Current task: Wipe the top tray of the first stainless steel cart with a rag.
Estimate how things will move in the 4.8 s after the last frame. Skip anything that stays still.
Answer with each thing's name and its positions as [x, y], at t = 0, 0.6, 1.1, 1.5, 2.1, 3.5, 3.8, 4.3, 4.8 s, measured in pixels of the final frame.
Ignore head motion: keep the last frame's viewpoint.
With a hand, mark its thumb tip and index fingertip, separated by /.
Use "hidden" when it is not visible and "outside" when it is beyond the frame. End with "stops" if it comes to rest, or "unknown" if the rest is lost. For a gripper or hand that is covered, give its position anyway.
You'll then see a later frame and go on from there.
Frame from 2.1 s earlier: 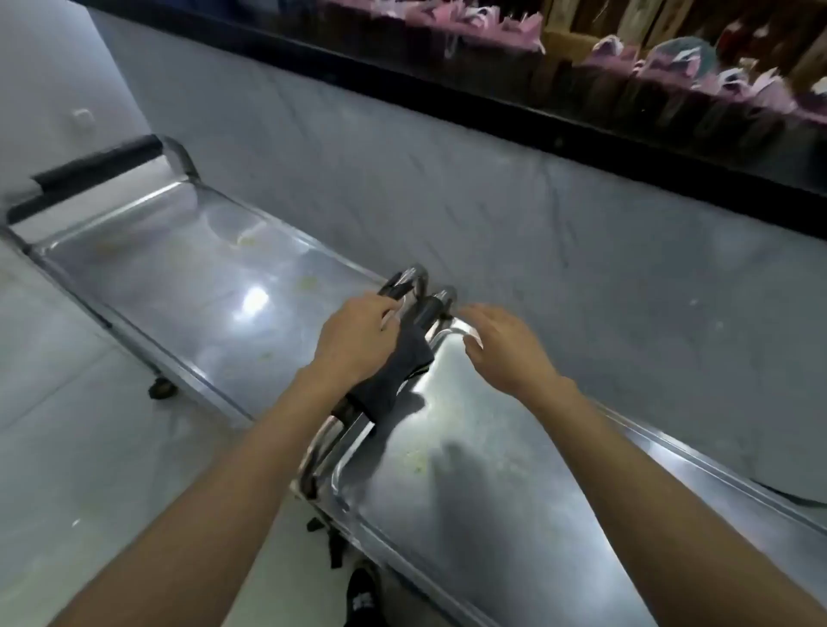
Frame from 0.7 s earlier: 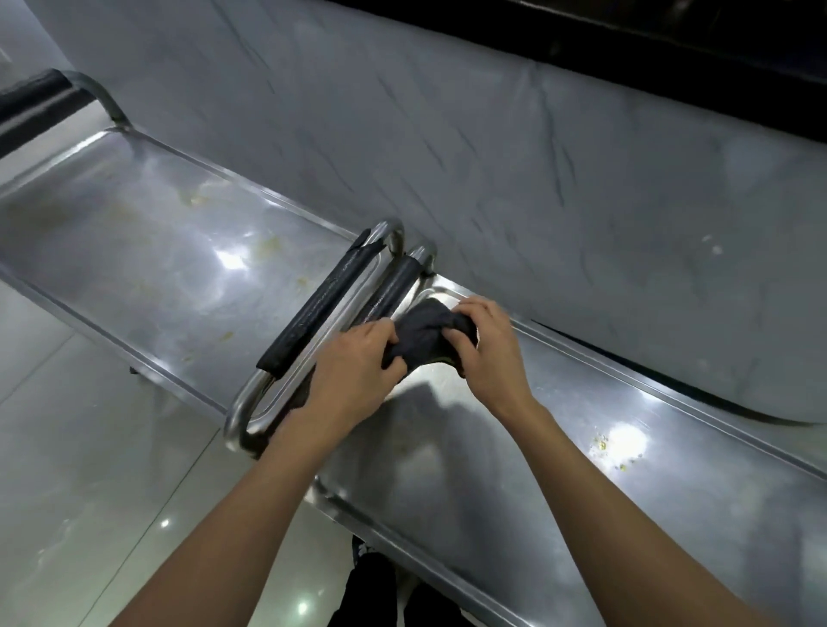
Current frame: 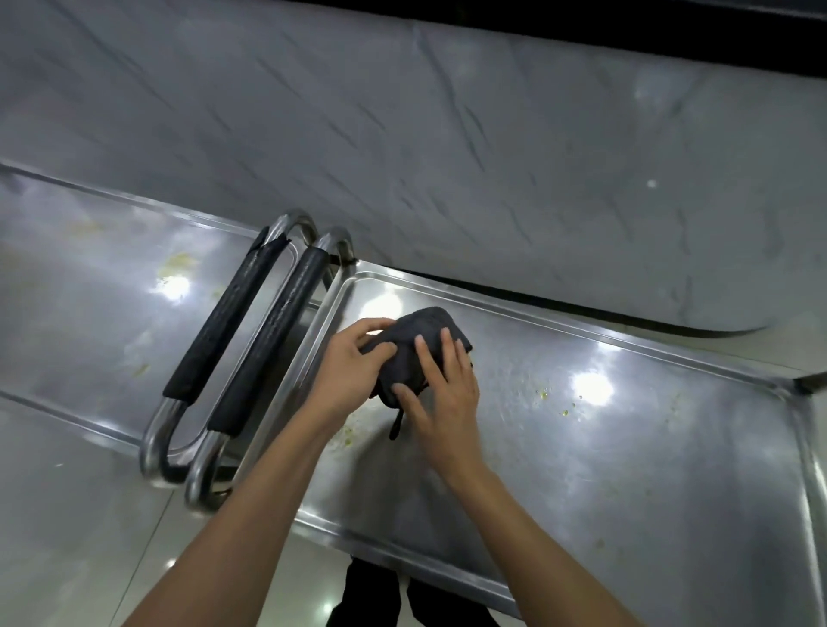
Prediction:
dark gray rag with yellow trim: [420, 349] [397, 334] [367, 296] [361, 306] [354, 300] [557, 377] [520, 370] [397, 347] [341, 337]
left hand: [391, 347]/[399, 325] [381, 341]/[385, 320] [342, 326]/[344, 313] [335, 344]/[333, 328] [340, 367]/[328, 319] [460, 369]/[458, 358] [457, 367]/[459, 356] [349, 387]/[354, 365] [335, 389]/[323, 344]
right hand: [397, 383]/[420, 335] [404, 367]/[405, 324] [384, 323]/[375, 288] [358, 310]/[358, 308] [343, 311]/[350, 285] [549, 381]/[553, 355] [509, 372]/[512, 347] [388, 353]/[391, 327] [335, 350]/[337, 325]

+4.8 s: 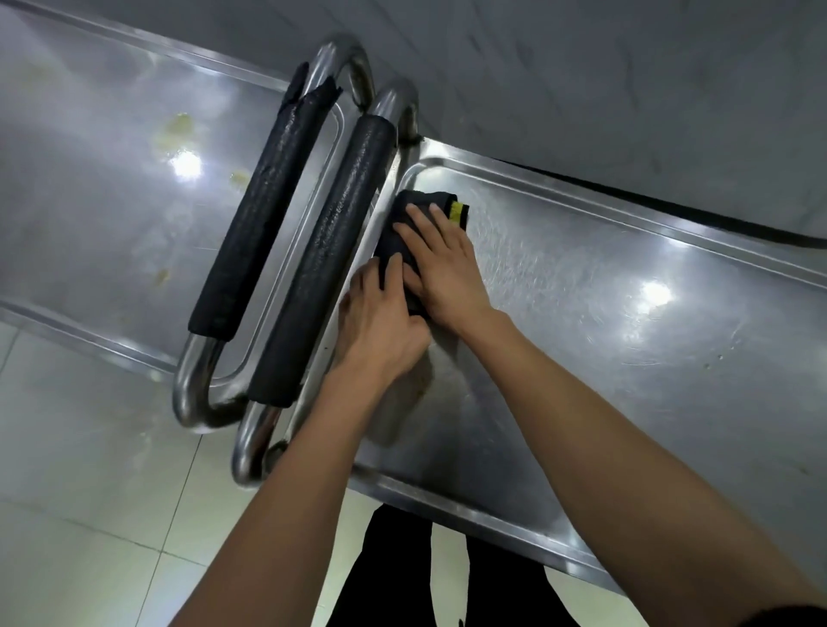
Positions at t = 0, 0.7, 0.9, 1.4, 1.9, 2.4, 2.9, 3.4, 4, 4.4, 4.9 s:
dark gray rag with yellow trim: [416, 247] [579, 320] [630, 343] [676, 375] [521, 341] [399, 311] [426, 328] [600, 395] [699, 458] [589, 420] [432, 377]
left hand: [409, 317]/[390, 256] [537, 351]/[537, 308] [583, 368]/[583, 335] [587, 381]/[591, 350] [450, 362]/[445, 323] [368, 368]/[350, 319] [383, 379]/[370, 326] [555, 403]/[548, 371] [613, 425]/[605, 402] [500, 418]/[495, 377] [371, 411]/[342, 368]
right hand: [404, 263]/[404, 227] [565, 325]/[569, 286] [620, 346]/[625, 309] [665, 378]/[668, 340] [509, 348]/[509, 309] [388, 324]/[383, 287] [413, 339]/[409, 302] [588, 405]/[588, 364] [685, 463]/[686, 422] [578, 427]/[576, 387] [419, 389]/[414, 351]

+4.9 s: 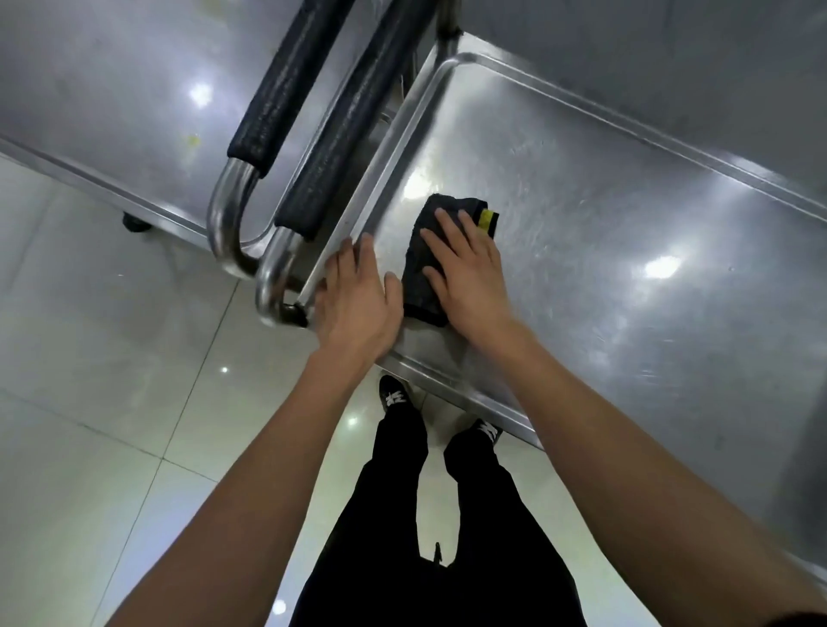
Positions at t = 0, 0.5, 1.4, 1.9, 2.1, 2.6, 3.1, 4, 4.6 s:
dark gray rag with yellow trim: [445, 259] [371, 224] [547, 326] [672, 396] [674, 405] [550, 358] [405, 279] [444, 325] [600, 396]
left hand: [386, 274]/[361, 237] [345, 254]/[325, 226] [516, 305]/[503, 286] [603, 369]/[589, 346] [589, 378]/[579, 359] [468, 352]/[469, 333] [336, 340]/[337, 338] [367, 346]/[361, 340] [557, 372]/[546, 349]
right hand: [431, 268]/[430, 232] [351, 242]/[352, 209] [531, 336]/[536, 298] [659, 402]/[666, 365] [660, 410]/[668, 373] [533, 365]/[542, 327] [390, 289]/[394, 251] [434, 337]/[435, 297] [585, 407]/[592, 366]

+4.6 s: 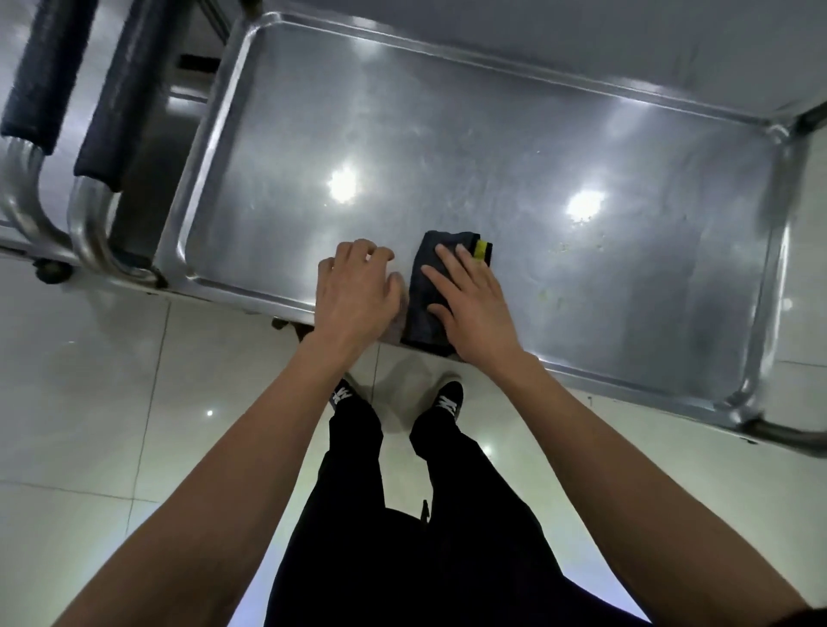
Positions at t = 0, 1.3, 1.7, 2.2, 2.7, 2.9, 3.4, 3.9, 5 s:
dark gray rag with yellow trim: [445, 291] [544, 117] [550, 119] [663, 148] [757, 183] [751, 185] [619, 177] [569, 167] [737, 271]
left hand: [391, 274]/[384, 258] [493, 131]/[496, 113] [509, 137]/[510, 117] [596, 158]/[599, 134] [617, 174]/[612, 155] [615, 177]/[612, 153] [531, 175]/[525, 168] [510, 185]/[529, 162] [587, 229]/[583, 216]
right hand: [435, 304]/[431, 265] [539, 121]/[542, 85] [545, 112]/[554, 85] [660, 144]/[668, 109] [760, 179]/[773, 141] [750, 181]/[763, 147] [611, 171]/[617, 141] [551, 167]/[567, 133] [722, 265]/[746, 235]

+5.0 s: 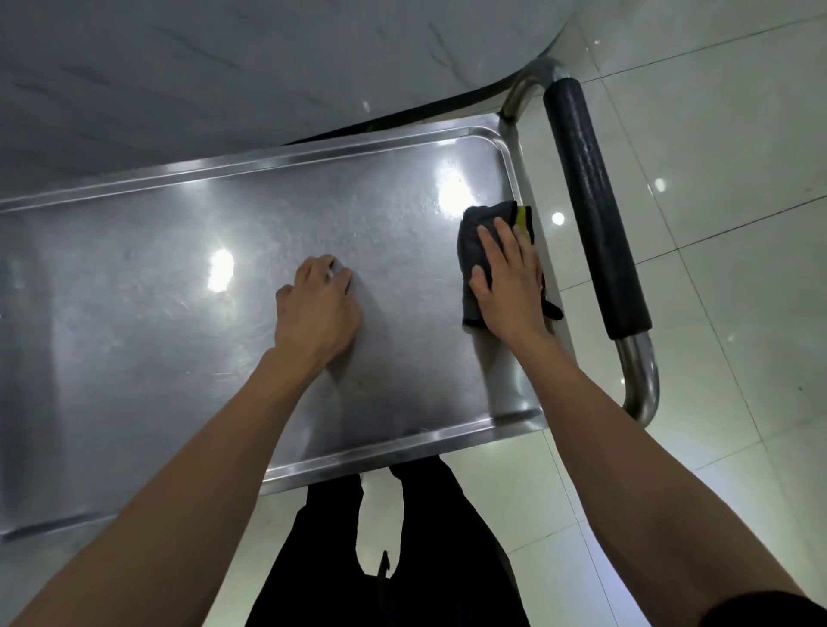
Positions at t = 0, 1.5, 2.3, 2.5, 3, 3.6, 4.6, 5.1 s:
dark gray rag with yellow trim: [496, 265] [389, 334] [528, 364] [503, 369] [373, 395] [411, 427] [531, 393] [503, 311]
left hand: [341, 296]/[342, 278] [315, 378]/[310, 340] [405, 370]/[404, 350] [346, 399]/[347, 377] [274, 446]/[279, 404] [275, 475]/[281, 419] [434, 387]/[449, 345] [405, 296]/[416, 262]
right hand: [481, 266]/[488, 229] [378, 338]/[377, 300] [513, 366]/[519, 327] [490, 372]/[494, 333] [355, 405]/[355, 364] [399, 439]/[398, 398] [519, 397]/[523, 357] [488, 313]/[494, 275]

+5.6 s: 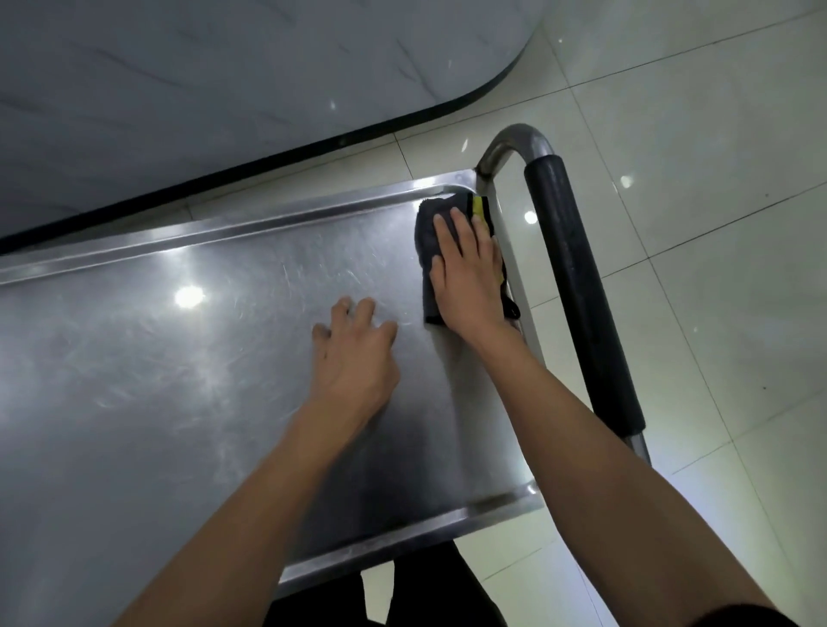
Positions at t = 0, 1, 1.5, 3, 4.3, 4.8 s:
dark gray rag with yellow trim: [456, 259] [456, 397] [464, 471] [372, 279] [370, 450] [321, 285]
left hand: [375, 352]/[383, 344] [383, 365]/[378, 315] [375, 385]/[362, 337] [330, 389]/[321, 337] [275, 407]/[281, 367] [278, 410]/[283, 373]
right hand: [441, 258]/[446, 219] [438, 407]/[440, 363] [446, 481]/[447, 435] [350, 286]/[349, 243] [345, 457]/[354, 409] [295, 287]/[297, 244]

